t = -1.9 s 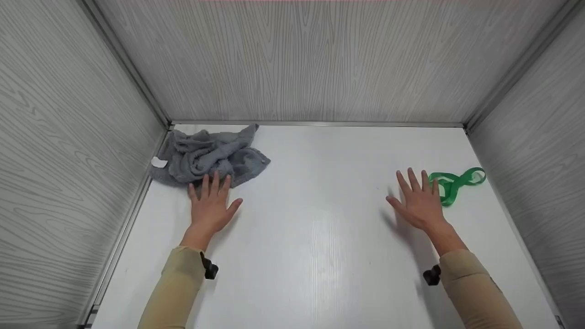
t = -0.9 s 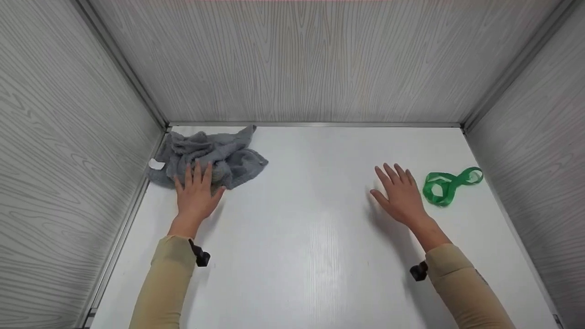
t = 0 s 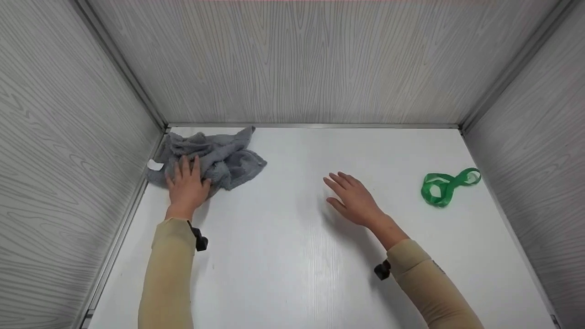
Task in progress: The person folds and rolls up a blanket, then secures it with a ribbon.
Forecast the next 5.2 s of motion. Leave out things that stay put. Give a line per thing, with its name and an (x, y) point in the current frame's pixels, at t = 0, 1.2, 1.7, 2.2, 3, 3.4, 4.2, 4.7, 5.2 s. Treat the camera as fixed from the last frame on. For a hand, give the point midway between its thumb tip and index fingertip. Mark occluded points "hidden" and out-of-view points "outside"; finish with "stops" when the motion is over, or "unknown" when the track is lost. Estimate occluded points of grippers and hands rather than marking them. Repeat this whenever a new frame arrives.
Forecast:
gray fluffy blanket: (208, 157) (228, 168) (254, 174) (282, 180) (305, 184) (311, 187) (319, 194) (315, 196) (311, 199)
left hand: (200, 164) (225, 189) (248, 196) (275, 202) (299, 201) (298, 171) (256, 153) (215, 148) (200, 167)
right hand: (322, 185) (327, 188) (331, 188) (332, 192) (335, 203) (341, 206) (362, 207) (383, 199) (388, 197)

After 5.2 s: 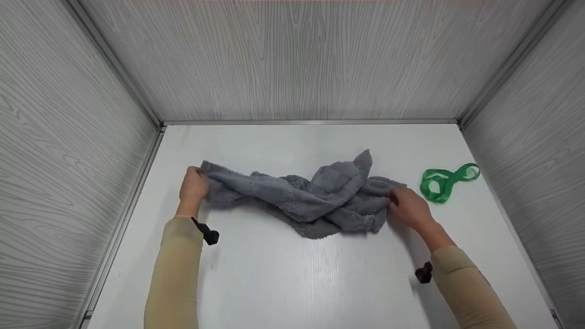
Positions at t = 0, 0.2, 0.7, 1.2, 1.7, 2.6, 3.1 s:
left hand: (196, 166) (204, 165) (266, 182) (263, 177) (248, 154) (235, 150) (232, 189)
right hand: (387, 194) (384, 189) (365, 173) (358, 171) (373, 147) (378, 163) (378, 158)

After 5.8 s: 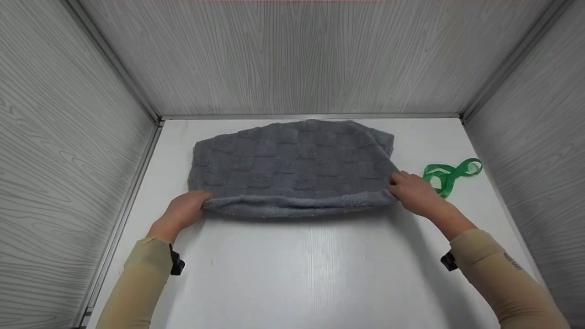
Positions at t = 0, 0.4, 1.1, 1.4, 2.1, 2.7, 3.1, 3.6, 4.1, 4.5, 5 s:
gray fluffy blanket: hidden (294, 178) (296, 182) (296, 187) (296, 192) stops

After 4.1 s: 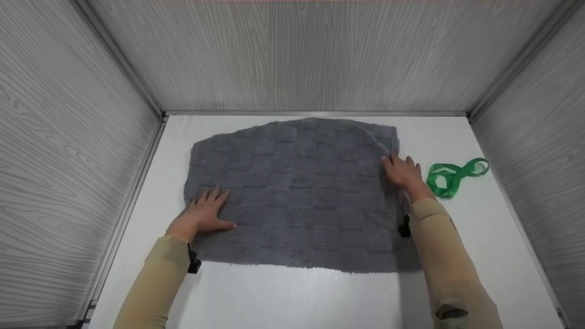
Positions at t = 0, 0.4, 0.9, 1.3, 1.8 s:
right hand: (384, 150) (385, 154) (376, 161) (387, 158) (406, 158)

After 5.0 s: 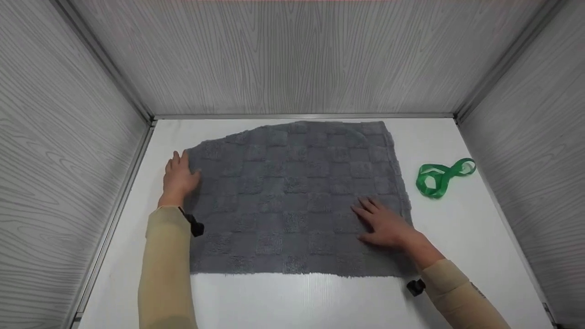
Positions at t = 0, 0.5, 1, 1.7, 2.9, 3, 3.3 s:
left hand: (187, 156) (187, 156) (196, 152) (231, 161) (212, 143) stops

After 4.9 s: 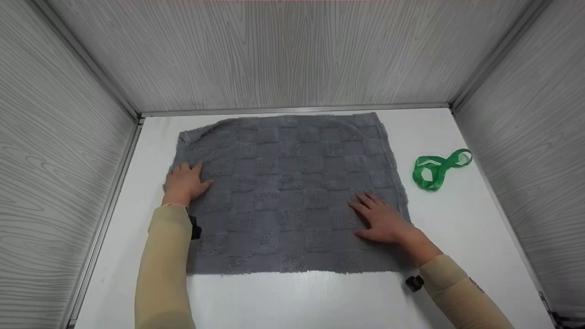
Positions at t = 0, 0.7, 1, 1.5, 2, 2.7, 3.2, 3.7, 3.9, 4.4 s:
left hand: (202, 168) (195, 161) (198, 158) (214, 164) (207, 160) (214, 162) (211, 168) (204, 185) stops

